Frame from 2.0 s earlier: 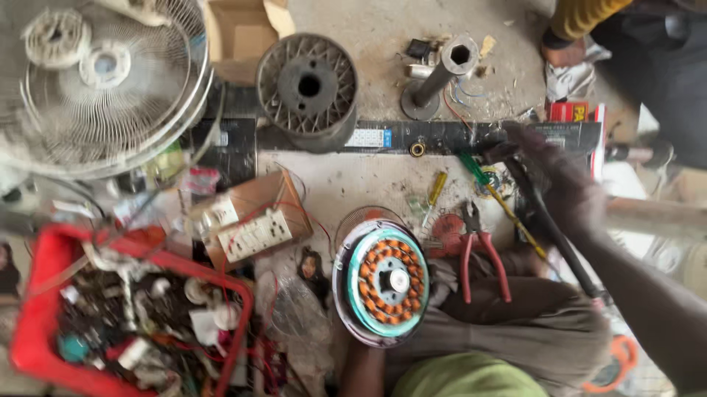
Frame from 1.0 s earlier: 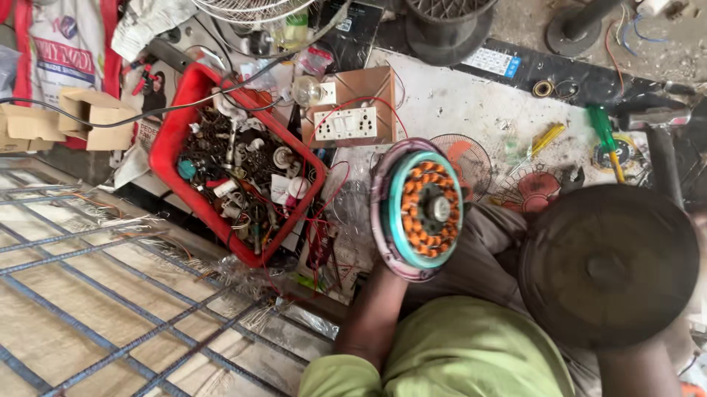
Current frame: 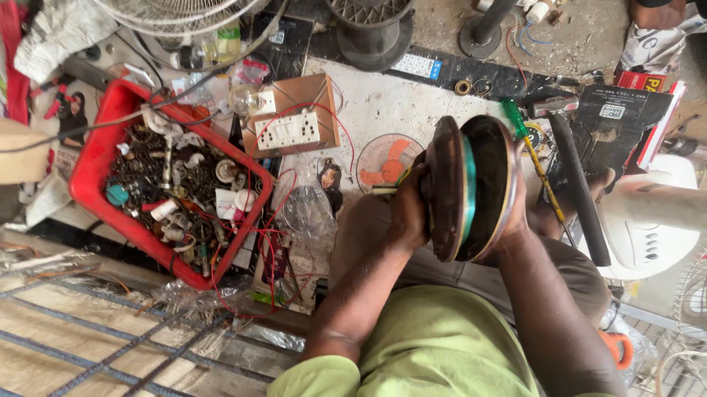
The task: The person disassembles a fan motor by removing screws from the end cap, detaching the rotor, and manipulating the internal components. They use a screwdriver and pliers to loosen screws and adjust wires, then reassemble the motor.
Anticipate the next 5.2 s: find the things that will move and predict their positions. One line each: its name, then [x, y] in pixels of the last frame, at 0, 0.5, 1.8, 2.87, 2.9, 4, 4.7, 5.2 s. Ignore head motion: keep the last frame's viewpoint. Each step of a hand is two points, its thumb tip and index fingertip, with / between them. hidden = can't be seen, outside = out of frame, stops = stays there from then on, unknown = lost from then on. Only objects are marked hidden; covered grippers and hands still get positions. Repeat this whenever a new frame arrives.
maroon fan motor with copper stator and shaft: [451, 190] [481, 190] [474, 198] [466, 203] [466, 202] [491, 215] [476, 222] [444, 192]
round dark motor end cover: [490, 189] [506, 192] [493, 205] [479, 209] [479, 208] hidden hidden hidden
left hand: [424, 168]/[444, 159] [445, 166]/[453, 153] [449, 171]/[446, 145] [454, 169]/[450, 152] [454, 169]/[449, 151] [485, 191]/[442, 163] [452, 204]/[423, 170] [410, 165]/[409, 160]
right hand: [519, 145]/[472, 131] [527, 149]/[482, 134] [502, 166]/[471, 152] [486, 169]/[464, 153] [487, 169]/[464, 154] [482, 179]/[457, 171] [478, 187]/[455, 172] [487, 178]/[477, 168]

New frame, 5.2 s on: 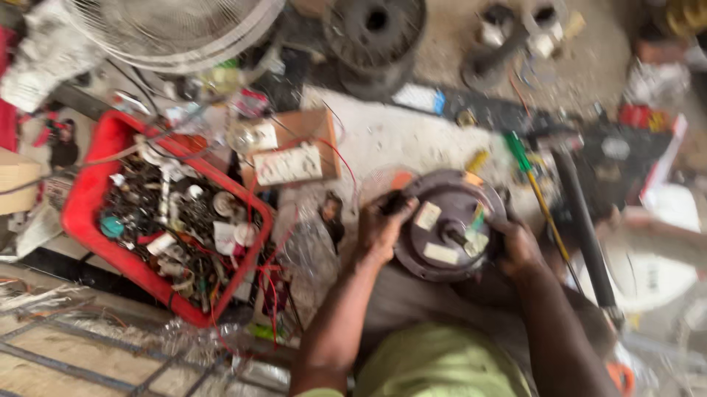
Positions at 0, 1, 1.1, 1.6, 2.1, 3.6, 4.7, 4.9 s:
maroon fan motor with copper stator and shaft: [447, 226] [414, 190] [415, 190] [411, 189] [412, 186] [416, 185] [424, 179] [422, 175]
small yellow screwdriver: [475, 163] [475, 163] [468, 155] [489, 167] [471, 187] [471, 176] [500, 140] [500, 140]
left hand: [414, 201]/[412, 194] [402, 176]/[376, 158] [399, 180]/[372, 161] [397, 185]/[363, 164] [401, 181]/[360, 172] [405, 183]/[382, 177] [401, 191]/[379, 179] [403, 180]/[382, 170]
right hand: [491, 212]/[480, 198] [472, 161]/[486, 156] [461, 155]/[485, 145] [492, 181]/[500, 167] [462, 195]/[466, 186] [445, 177]/[460, 161] [453, 171]/[459, 165] [450, 177]/[457, 173]

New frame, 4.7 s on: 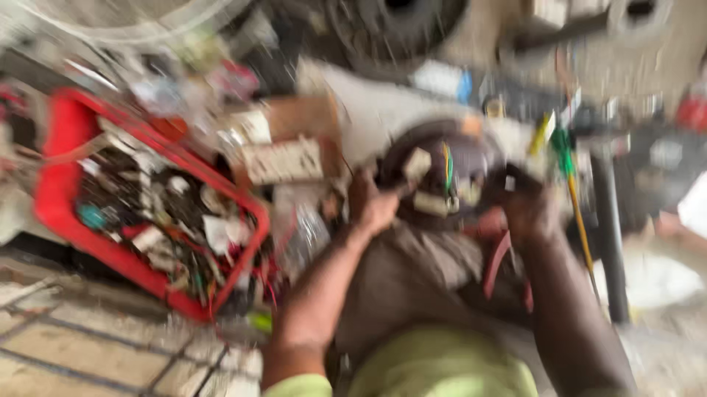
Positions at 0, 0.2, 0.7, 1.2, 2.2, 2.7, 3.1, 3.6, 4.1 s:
maroon fan motor with copper stator and shaft: [440, 173] [437, 168] [438, 160] [419, 167] [438, 147] [439, 150] [434, 147] [433, 145] [424, 150]
left hand: [413, 185]/[387, 166] [415, 172]/[391, 156] [407, 157]/[392, 146] [414, 160]/[389, 137] [438, 167]/[451, 106] [438, 164]/[445, 101] [433, 165]/[437, 100] [433, 163]/[433, 95] [432, 156]/[413, 103]
right hand: [475, 171]/[482, 161] [470, 175]/[478, 169] [465, 177]/[466, 165] [430, 183]/[431, 165] [460, 191]/[461, 187] [464, 197]/[475, 186] [494, 170]/[482, 184] [488, 165]/[473, 188] [491, 164]/[484, 172]

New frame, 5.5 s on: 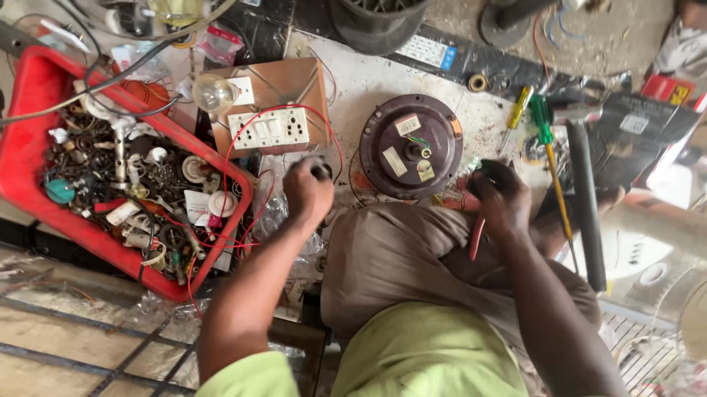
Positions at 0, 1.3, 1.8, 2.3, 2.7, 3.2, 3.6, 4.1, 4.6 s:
left hand: [329, 170]/[332, 165] [365, 144]/[364, 136] [326, 178]/[310, 165] [335, 177]/[333, 176] [370, 177]/[368, 173] [374, 169]/[366, 171] [366, 171]/[373, 158] [372, 177]/[366, 168] [365, 175]/[373, 166]
right hand: [466, 178]/[469, 160] [449, 169]/[449, 165] [448, 169]/[456, 170] [448, 172]/[454, 173] [449, 173]/[454, 171] [447, 172]/[452, 167] [443, 172]/[451, 166] [443, 176]/[452, 168] [444, 169]/[452, 174]

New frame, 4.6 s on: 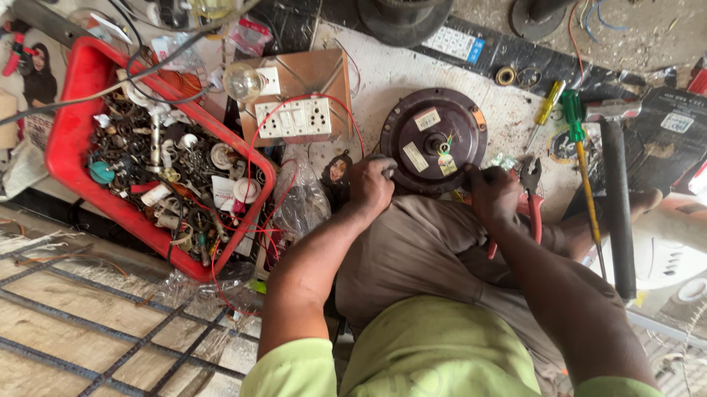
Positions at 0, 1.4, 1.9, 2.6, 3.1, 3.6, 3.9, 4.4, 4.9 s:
long green-handled screwdriver: [585, 179] [585, 179] [585, 179] [585, 179] [585, 179] [585, 179] [574, 156] [681, 119] [576, 106]
left hand: [386, 169]/[395, 160] [356, 162]/[354, 157] [452, 181]/[454, 172] [406, 155]/[393, 150] [405, 156]/[389, 149] [401, 157]/[384, 152] [399, 157]/[381, 154] [398, 138]/[368, 133] [518, 127]/[522, 107]
right hand: [467, 165]/[475, 171] [465, 189]/[465, 179] [461, 191]/[454, 179] [492, 120]/[486, 115] [481, 114]/[492, 122] [478, 110]/[491, 119] [545, 114]/[583, 99] [703, 109]/outside [644, 115]/outside

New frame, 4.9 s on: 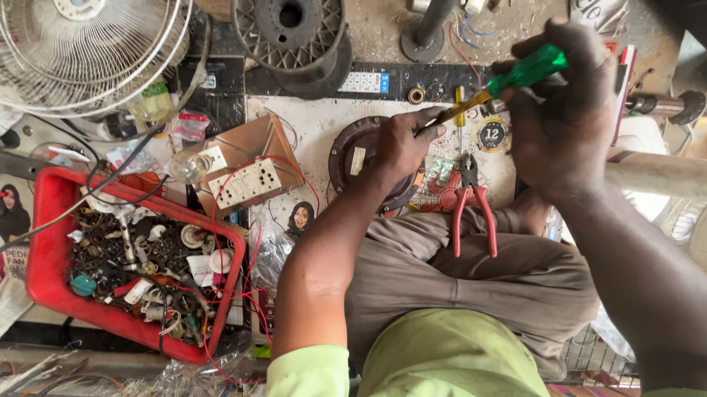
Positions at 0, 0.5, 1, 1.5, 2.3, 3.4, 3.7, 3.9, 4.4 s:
maroon fan motor with copper stator and shaft: [376, 163] [376, 164] [375, 164] [349, 167] [353, 165] [367, 140] [375, 138] [375, 138] [362, 144]
long green-handled screwdriver: [477, 99] [469, 102] [462, 105] [458, 106] [447, 108] [473, 216] [472, 239] [481, 235] [442, 242]
left hand: [443, 130]/[442, 113] [439, 126]/[437, 111] [434, 128]/[433, 113] [329, 162]/[311, 165] [344, 166]/[334, 163] [360, 144]/[329, 101] [370, 144]/[349, 95] [372, 145]/[348, 99] [362, 149]/[335, 103]
right hand: [512, 93]/[556, 42] [494, 94]/[533, 47] [488, 102]/[524, 50] [421, 99]/[441, 61] [435, 96]/[445, 56] [517, 266]/[507, 238] [529, 295]/[518, 273] [532, 289]/[528, 272] [499, 315]/[494, 299]

